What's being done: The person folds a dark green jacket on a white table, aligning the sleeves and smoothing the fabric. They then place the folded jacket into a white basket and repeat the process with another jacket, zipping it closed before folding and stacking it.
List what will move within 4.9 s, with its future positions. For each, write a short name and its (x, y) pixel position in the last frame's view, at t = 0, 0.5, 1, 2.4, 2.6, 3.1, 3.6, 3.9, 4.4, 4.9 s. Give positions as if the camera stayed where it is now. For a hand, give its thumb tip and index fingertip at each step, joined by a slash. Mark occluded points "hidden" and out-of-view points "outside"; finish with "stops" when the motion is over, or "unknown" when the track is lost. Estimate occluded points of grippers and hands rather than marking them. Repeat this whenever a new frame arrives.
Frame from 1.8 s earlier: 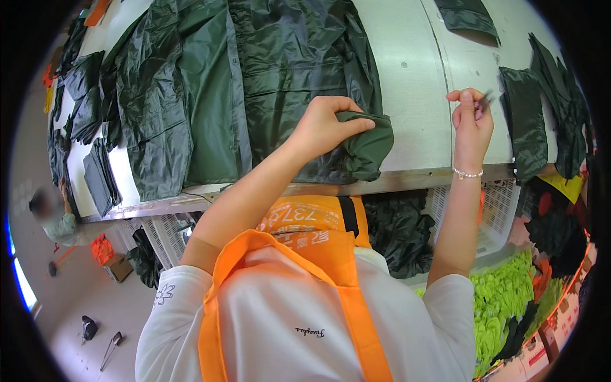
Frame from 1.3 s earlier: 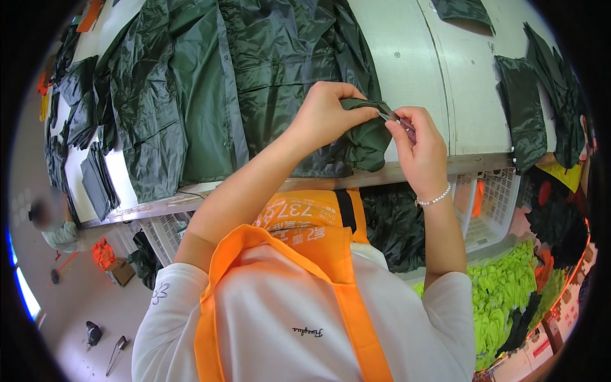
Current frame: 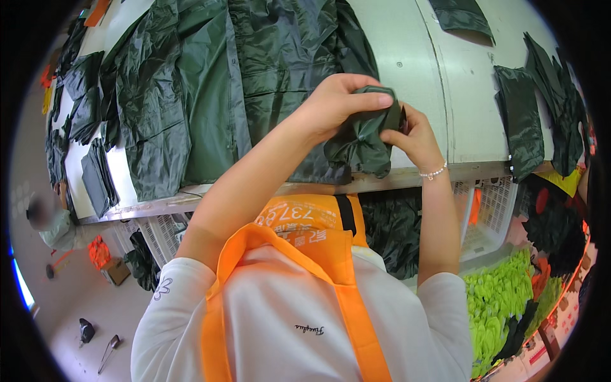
small thread snips: (404, 120) (391, 122) (439, 135) (400, 154) (398, 153) (433, 128) (182, 177) (184, 172) (116, 131) (115, 147)
left hand: (386, 102)/(386, 98) (336, 58)/(325, 50) (349, 103)/(335, 100) (367, 153)/(362, 151) (370, 152)/(365, 149) (353, 213)/(366, 183) (120, 169)/(120, 168) (119, 140)/(116, 140) (117, 178)/(122, 169) (112, 159)/(107, 137)
right hand: (377, 128)/(378, 111) (367, 114)/(378, 118) (418, 121)/(433, 130) (395, 158)/(402, 152) (394, 156)/(400, 153) (401, 112)/(393, 105) (174, 177)/(171, 170) (184, 171)/(181, 164) (115, 141)/(117, 138) (116, 148)/(110, 144)

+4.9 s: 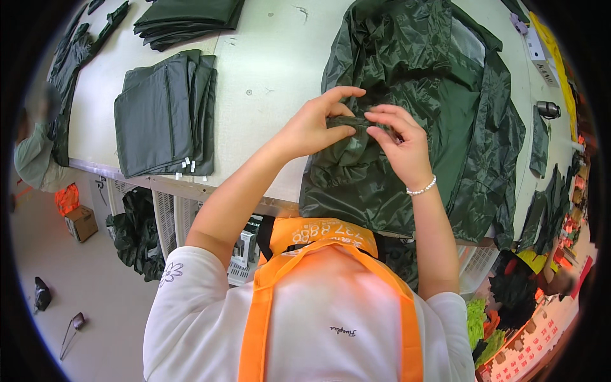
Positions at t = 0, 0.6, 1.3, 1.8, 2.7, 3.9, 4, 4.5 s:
small thread snips: (394, 135) (387, 127) (383, 128) (407, 117) (393, 126) (365, 118) (364, 118) (375, 124)
left hand: (349, 135)/(361, 95) (344, 133)/(348, 112) (346, 124)/(349, 119) (347, 124)/(347, 121) (336, 109)/(351, 119) (330, 105)/(340, 117) (329, 105)/(340, 117) (335, 101)/(344, 116)
right hand: (375, 129)/(371, 115) (368, 126)/(369, 117) (371, 130)/(370, 123) (381, 113)/(374, 113) (368, 122)/(369, 112) (358, 121)/(367, 111) (359, 122)/(367, 112) (354, 125)/(354, 115)

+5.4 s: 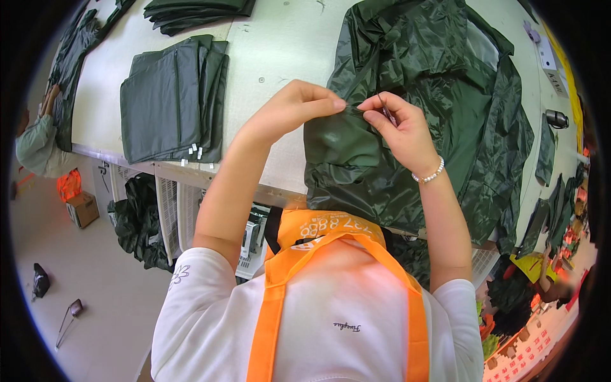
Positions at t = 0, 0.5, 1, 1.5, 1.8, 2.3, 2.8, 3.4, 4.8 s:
small thread snips: (388, 113) (373, 128) (392, 127) (397, 108) (391, 107) (375, 114) (389, 111) (386, 92) (364, 113)
left hand: (336, 107)/(341, 111) (345, 104)/(349, 111) (353, 113)/(353, 114) (360, 117)/(358, 114) (343, 94)/(348, 95) (344, 90)/(347, 93) (349, 105)/(351, 101) (342, 100)/(342, 98) (323, 75)/(330, 86)
right hand: (365, 115)/(362, 107) (371, 121)/(368, 113) (371, 129)/(374, 126) (377, 105)/(381, 100) (380, 113)/(386, 105) (365, 115)/(371, 104) (367, 109)/(372, 109) (376, 102)/(382, 92) (355, 119)/(364, 104)

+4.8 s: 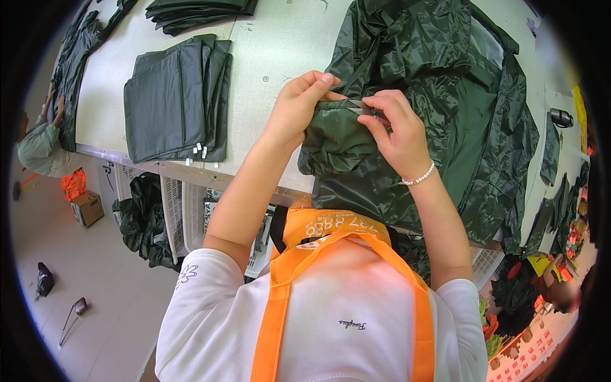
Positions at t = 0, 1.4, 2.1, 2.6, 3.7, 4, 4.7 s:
dark green jacket: (437, 117) (433, 121) (442, 128) (444, 130) (440, 153) (443, 165) (438, 172)
small thread snips: (370, 113) (396, 114) (403, 122) (406, 120) (415, 198) (391, 190) (389, 190)
left hand: (328, 74)/(335, 85) (265, 248)/(254, 233) (361, 131)/(353, 104) (340, 85)/(335, 82) (344, 171)/(339, 176) (348, 178)/(342, 185) (349, 178)/(345, 189)
right hand: (360, 118)/(370, 104) (368, 126)/(374, 115) (388, 132)/(386, 117) (389, 118)/(395, 117) (404, 194)/(413, 183) (380, 194)/(390, 184) (379, 195)/(389, 188)

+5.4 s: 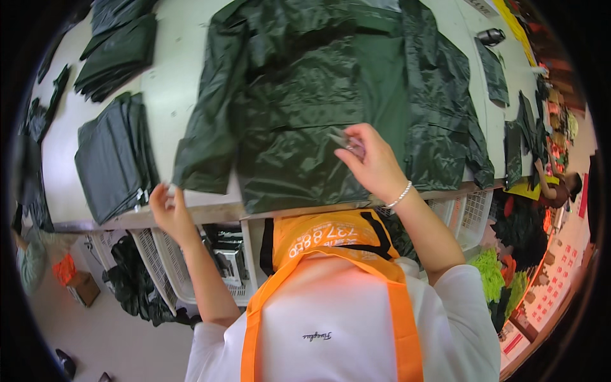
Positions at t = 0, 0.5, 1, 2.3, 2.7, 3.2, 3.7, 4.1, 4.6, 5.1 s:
dark green jacket: (344, 100) (367, 108) (369, 113) (385, 110) (379, 107) (380, 108) (382, 121) (384, 124) (380, 120) (360, 136)
small thread snips: (349, 144) (492, 138) (492, 144) stops
left hand: (179, 191)/(170, 190) (337, 188)/(336, 197) (340, 194)/(338, 192) (407, 144)/(396, 146) (397, 142)/(396, 150) (394, 150)/(391, 158) (387, 171)/(381, 171) (384, 172)/(379, 172) (386, 183)/(369, 186) (367, 230)/(346, 227)
right hand: (344, 152)/(353, 135) (488, 138)/(491, 139) (481, 134)/(477, 130) (402, 159)/(405, 154) (402, 152)/(403, 154) (396, 175)/(395, 179) (393, 176)/(394, 180) (395, 177)/(396, 180) (391, 183)/(394, 183) (383, 59)/(380, 58)

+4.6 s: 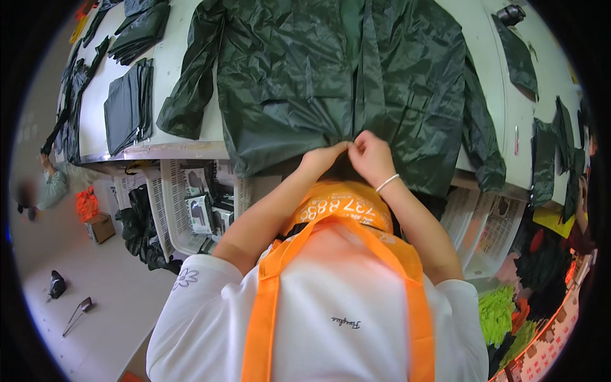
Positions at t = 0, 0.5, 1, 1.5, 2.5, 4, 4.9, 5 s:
dark green jacket: (344, 76) (327, 95) (317, 82) (332, 43) (319, 48) (325, 49) (326, 37) (326, 37)
left hand: (348, 147)/(335, 151) (336, 206)/(317, 199) (318, 185)/(306, 187) (333, 82)/(333, 50) outside outside outside outside
right hand: (352, 146)/(357, 148) (350, 17)/(348, 17) outside outside outside outside outside outside

